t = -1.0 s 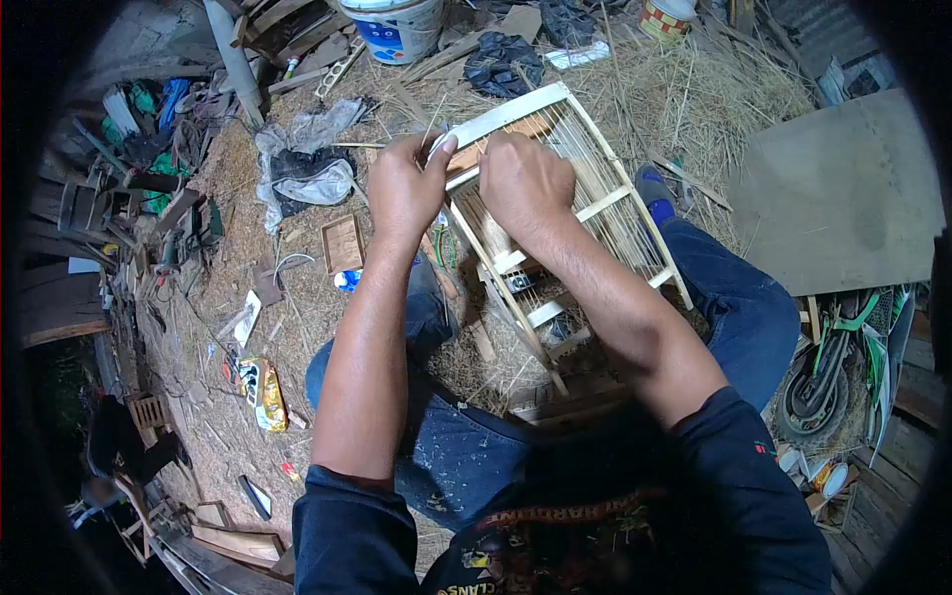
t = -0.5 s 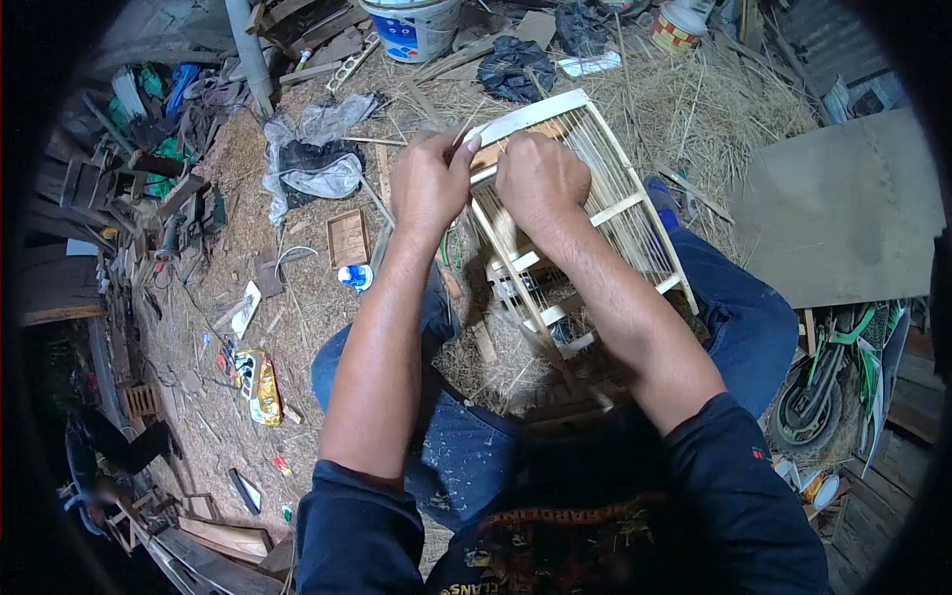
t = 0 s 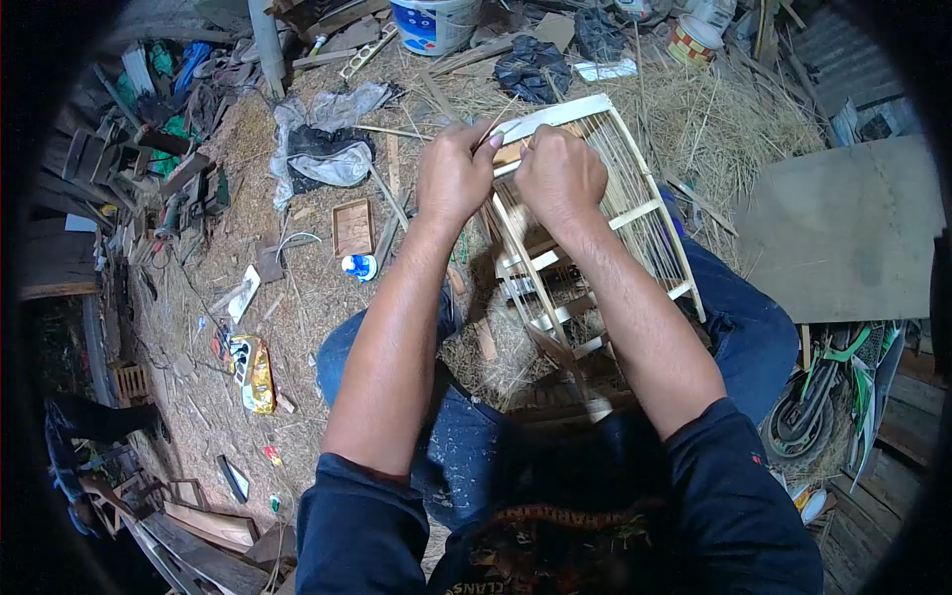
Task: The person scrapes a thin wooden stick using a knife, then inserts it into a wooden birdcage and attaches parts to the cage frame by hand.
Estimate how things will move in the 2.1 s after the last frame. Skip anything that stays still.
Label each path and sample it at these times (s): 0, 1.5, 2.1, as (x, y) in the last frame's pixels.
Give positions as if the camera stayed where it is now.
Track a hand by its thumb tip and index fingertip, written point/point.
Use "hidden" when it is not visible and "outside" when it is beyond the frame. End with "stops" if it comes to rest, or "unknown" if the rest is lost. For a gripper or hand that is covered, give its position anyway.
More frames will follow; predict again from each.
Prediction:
wooden birdcage: (592, 238) (575, 196) (548, 186)
left hand: (498, 137)/(491, 125) (501, 88)/(475, 90) (506, 137)/(483, 138)
right hand: (535, 156)/(540, 152) (660, 225)/(653, 226) (594, 268)/(586, 274)

